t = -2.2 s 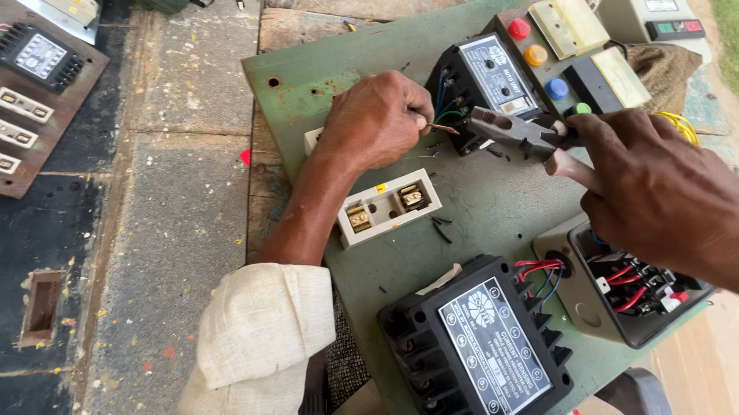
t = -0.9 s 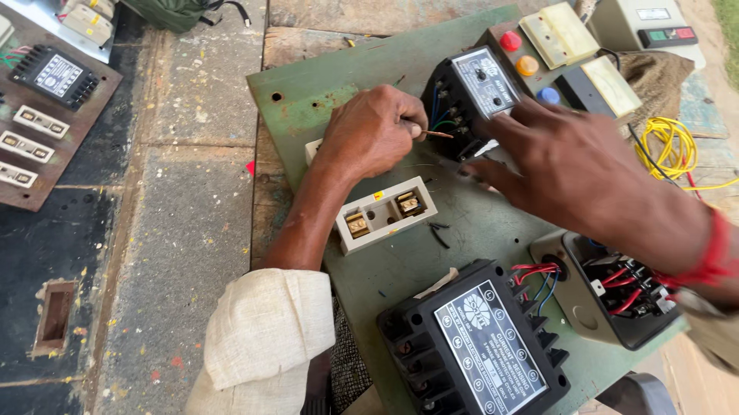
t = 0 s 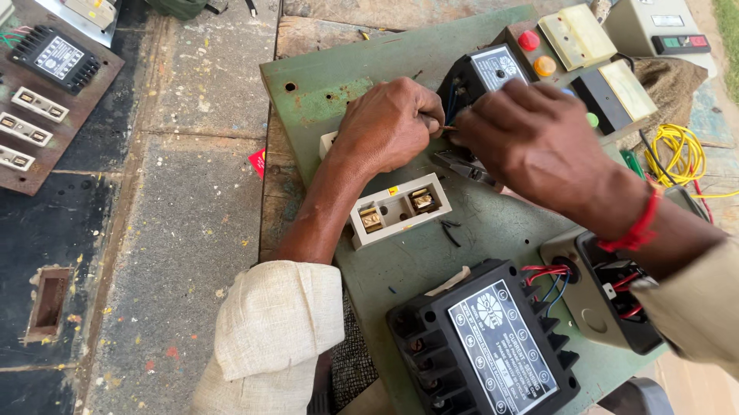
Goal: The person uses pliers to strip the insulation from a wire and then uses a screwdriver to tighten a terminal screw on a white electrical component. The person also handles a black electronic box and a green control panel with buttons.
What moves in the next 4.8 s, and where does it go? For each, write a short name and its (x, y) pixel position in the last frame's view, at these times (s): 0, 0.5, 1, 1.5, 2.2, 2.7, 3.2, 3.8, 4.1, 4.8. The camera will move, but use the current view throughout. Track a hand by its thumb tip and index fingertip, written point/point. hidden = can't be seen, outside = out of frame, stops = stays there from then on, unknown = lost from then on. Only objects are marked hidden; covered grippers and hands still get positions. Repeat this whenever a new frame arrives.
pink-handled pliers: (483, 176) (483, 176) (483, 176) (483, 176) (483, 176) (483, 176) (483, 176) (483, 176) (483, 176) (523, 183)
left hand: (432, 125)/(443, 125) (432, 125)/(440, 124) (424, 124)/(433, 116) (413, 127)/(427, 121) (413, 128)/(431, 126) (428, 133)/(433, 126) (426, 132)/(436, 130) (424, 138)/(431, 132) (425, 134)/(430, 130) (429, 135)/(437, 130)
right hand: (469, 144)/(469, 121) (474, 102)/(492, 103) (454, 117)/(467, 108) (461, 99)/(463, 96) (478, 108)/(461, 96) (470, 141)/(437, 113) (449, 145)/(438, 120) (446, 133)/(442, 121) (499, 121)/(489, 121) (534, 213)/(552, 199)

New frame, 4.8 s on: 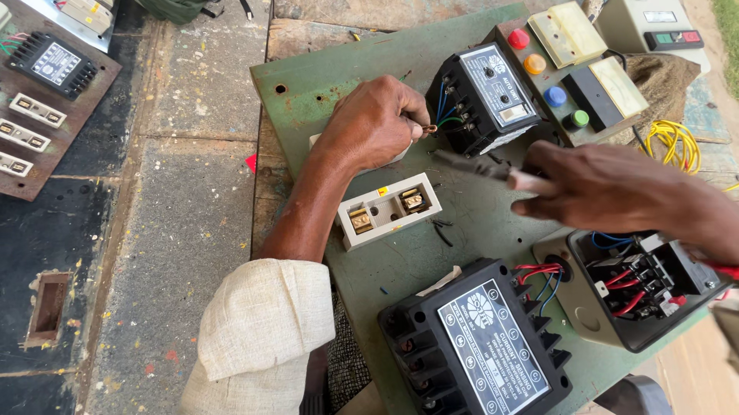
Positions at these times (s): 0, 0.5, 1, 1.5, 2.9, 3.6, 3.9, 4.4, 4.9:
pink-handled pliers: (514, 178) (522, 139) (511, 141) (509, 145) (465, 183) stops
green-handled screwdriver: hidden hidden hidden hidden (646, 151) outside outside outside outside
twisted blue and green wires with copper tip: (432, 128) (432, 130) (430, 129) (429, 124) hidden (418, 118) stops
left hand: (420, 132)/(427, 127) (423, 133)/(432, 128) (423, 134)/(431, 127) (422, 133)/(429, 127) (420, 128)/(423, 114) (407, 101)/(414, 82) (390, 105)/(394, 78) (375, 102)/(387, 91) (378, 106)/(389, 89)
right hand: (527, 207)/(545, 193) (558, 172)/(558, 103) (547, 164)/(564, 107) (537, 166)/(540, 124) (621, 167)/(623, 168) outside outside outside outside

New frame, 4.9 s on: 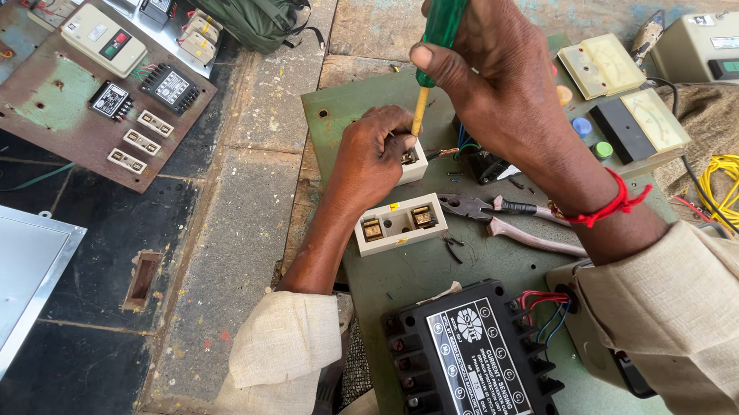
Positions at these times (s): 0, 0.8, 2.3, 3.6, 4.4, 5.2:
green-handled screwdriver: (431, 63) (418, 72) stops
right hand: (411, 55)/(433, 8) (412, 111)/(413, 86) (409, 112)/(414, 96) (411, 110)/(415, 74) (407, 108)/(413, 71) (403, 114)/(404, 87)

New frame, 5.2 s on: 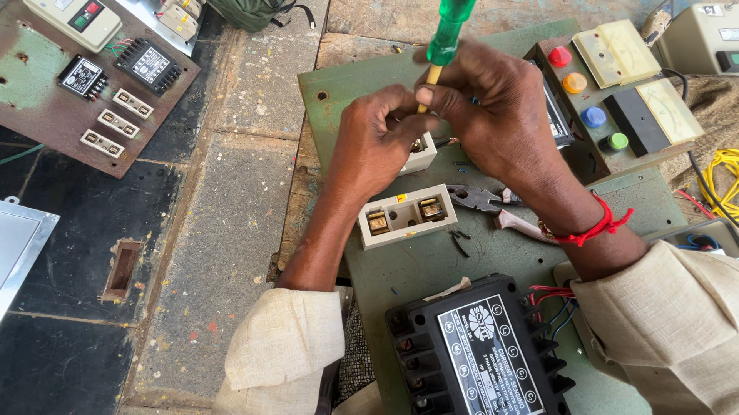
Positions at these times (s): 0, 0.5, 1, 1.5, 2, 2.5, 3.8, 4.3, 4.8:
green-handled screwdriver: (442, 48) (374, 22) (304, 26) (319, 21) (329, 30) (297, 22) (489, 76) (487, 76) (478, 64)
left hand: (432, 120)/(423, 117) (411, 100)/(406, 107) (375, 82)/(377, 74) (381, 84)/(383, 77) (386, 89)/(386, 80) (370, 80)/(371, 69) (430, 128)/(428, 123) (430, 121)/(433, 107) (435, 111)/(419, 112)
right hand: (420, 93)/(421, 63) (461, 106)/(459, 93) (455, 145)/(457, 141) (453, 153)/(442, 138) (451, 154)/(447, 151) (446, 142)/(442, 142) (451, 152)/(451, 136) (449, 152)/(445, 142) (452, 155)/(443, 145)

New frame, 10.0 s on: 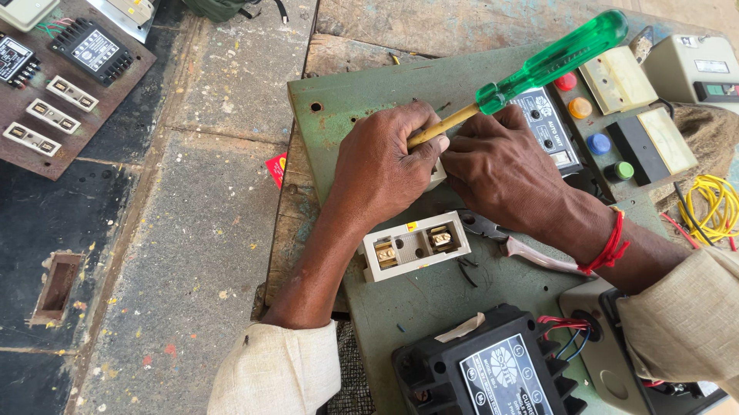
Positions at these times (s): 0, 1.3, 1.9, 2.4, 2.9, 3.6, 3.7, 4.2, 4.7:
right hand: (451, 181)/(453, 173) (445, 187)/(455, 176) (447, 187)/(455, 182) (449, 179)/(458, 181) (451, 172)/(451, 175) (454, 184)/(451, 145) (453, 184)/(452, 139) (452, 180)/(442, 165) (452, 164)/(440, 163)

